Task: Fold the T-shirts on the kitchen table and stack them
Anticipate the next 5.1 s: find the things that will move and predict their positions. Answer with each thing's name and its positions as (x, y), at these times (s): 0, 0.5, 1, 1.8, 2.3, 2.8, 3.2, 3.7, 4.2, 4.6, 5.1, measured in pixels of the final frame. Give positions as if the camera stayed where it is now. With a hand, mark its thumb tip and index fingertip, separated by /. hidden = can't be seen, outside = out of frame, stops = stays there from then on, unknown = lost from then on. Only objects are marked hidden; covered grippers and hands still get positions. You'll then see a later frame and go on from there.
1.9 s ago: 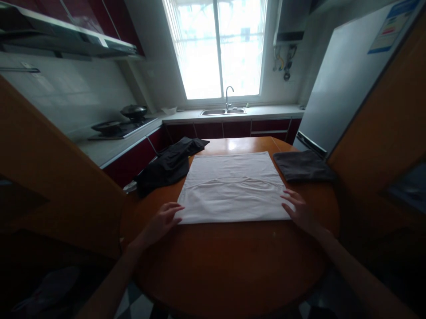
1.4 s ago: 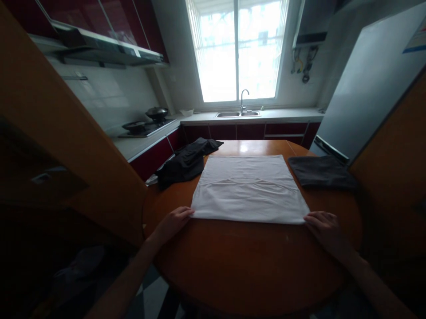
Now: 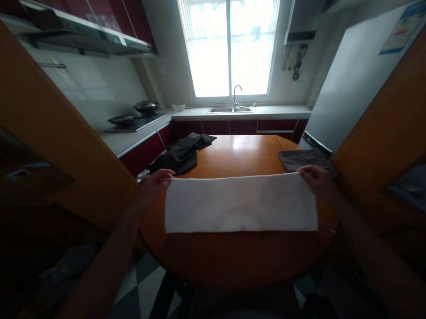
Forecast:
white T-shirt: (240, 204) (238, 200) (237, 199) (240, 199) (240, 199) (240, 199) (240, 199) (240, 199) (238, 198) (223, 198) (222, 198)
left hand: (173, 179)/(174, 174) (192, 179)/(192, 178) (203, 175)/(203, 170) (238, 189)/(238, 179) (243, 200)/(245, 189) (214, 187)/(212, 179) (216, 183)/(213, 175) (238, 190)/(238, 182) (237, 186)/(237, 179) (237, 180)/(238, 172) (240, 192)/(244, 180)
right hand: (300, 172)/(298, 173) (280, 173)/(279, 175) (271, 172)/(269, 169) (277, 182)/(280, 174) (248, 198)/(249, 186) (250, 198)/(251, 187) (250, 198)/(250, 187) (282, 184)/(285, 179) (289, 190)/(287, 190) (243, 188)/(243, 177) (261, 176)/(258, 175)

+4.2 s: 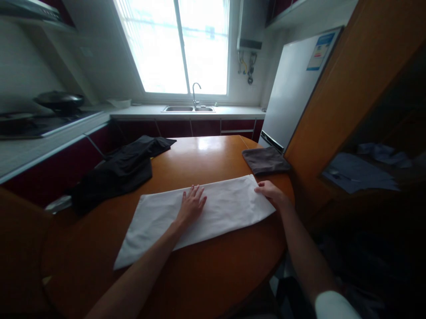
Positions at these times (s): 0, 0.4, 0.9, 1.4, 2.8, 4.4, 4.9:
white T-shirt: (206, 212) (188, 217) (187, 216) (175, 218) (172, 224) (171, 223) (174, 214)
left hand: (204, 197)/(204, 188) (203, 192)/(203, 181) (208, 204)/(211, 189) (166, 196)/(168, 180) (165, 208)/(165, 197) (147, 215)/(137, 218) (152, 201)/(145, 199)
right hand: (256, 191)/(254, 190) (211, 199)/(210, 186) (229, 182)/(226, 181) (208, 198)/(203, 196) (187, 234)/(184, 217) (200, 201)/(205, 205) (204, 192)/(204, 193)

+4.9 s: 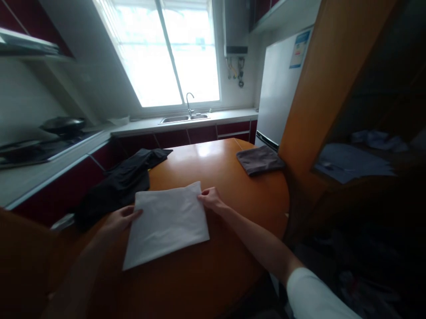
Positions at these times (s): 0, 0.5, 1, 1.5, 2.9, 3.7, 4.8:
white T-shirt: (169, 222) (235, 161) (259, 155) (259, 158) (258, 156) (260, 159) (260, 159)
left hand: (148, 211)/(142, 210) (213, 160)/(209, 159) (243, 151)/(239, 152) (244, 153)/(239, 153) (251, 168)/(250, 165) (224, 179)/(225, 176) (145, 199)/(144, 195)
right hand: (198, 197)/(199, 198) (262, 153)/(262, 155) (271, 142)/(271, 143) (270, 146)/(273, 144) (280, 166)/(277, 160) (247, 167)/(249, 161) (210, 195)/(211, 189)

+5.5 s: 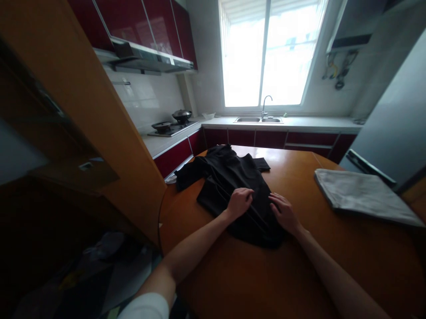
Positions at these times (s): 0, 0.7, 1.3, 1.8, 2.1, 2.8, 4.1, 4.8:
black Nike T-shirt: (240, 195) (257, 232) (257, 254) (258, 266) (256, 251) (273, 137) (260, 191) (262, 192)
left hand: (252, 197)/(255, 194) (240, 190)/(242, 184) (239, 203)/(242, 198) (223, 205)/(224, 200) (231, 183)/(226, 181) unknown
right hand: (271, 204)/(267, 198) (275, 204)/(272, 200) (283, 210)/(282, 210) (303, 218)/(300, 210) (303, 201)/(306, 196) (323, 131)/(324, 116) (319, 217)/(312, 208) (301, 238)/(296, 230)

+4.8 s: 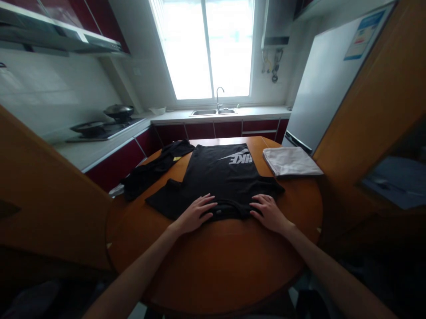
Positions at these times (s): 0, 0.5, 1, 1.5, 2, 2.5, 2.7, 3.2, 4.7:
black Nike T-shirt: (221, 180) (220, 183) (221, 196) (221, 193) (223, 197) (223, 197) (223, 197) (223, 197) (229, 206)
left hand: (211, 212)/(217, 203) (214, 240)/(225, 224) (202, 217)/(206, 213) (203, 219)/(206, 214) (203, 221)/(208, 208) (182, 203)/(184, 194) (170, 207)/(171, 197) (189, 222)/(191, 208) (194, 231)/(198, 211)
right hand: (254, 208)/(251, 203) (246, 237)/(237, 220) (288, 201)/(291, 202) (291, 189)/(288, 184) (279, 211)/(277, 202) (268, 197)/(273, 186) (267, 197)/(267, 188) (249, 216)/(244, 204) (253, 143)/(247, 144)

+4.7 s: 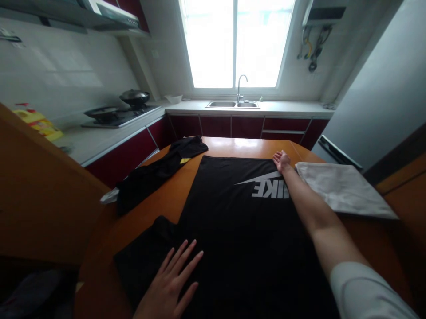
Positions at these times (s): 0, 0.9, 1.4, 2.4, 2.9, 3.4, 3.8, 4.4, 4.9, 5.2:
black Nike T-shirt: (243, 232) (249, 238) (249, 237) (251, 242) (248, 247) (249, 241) (249, 241) (233, 218) (237, 241) (234, 231)
left hand: (195, 282)/(203, 252) (126, 254)/(117, 245) (127, 255)/(123, 257) (195, 249)/(199, 229) (177, 237)/(185, 216) (198, 255)/(203, 230) (205, 251)/(209, 227) (250, 274)/(254, 255) (246, 265)/(250, 251) (245, 266)/(249, 251)
right hand: (283, 151)/(274, 151) (222, 282)/(212, 273) (230, 271)/(222, 270) (230, 271)/(222, 272) (229, 273)/(222, 273) (229, 273)/(221, 274) (228, 274)/(220, 276) (360, 276)/(365, 274) (308, 258)/(298, 251) (318, 260)/(303, 246)

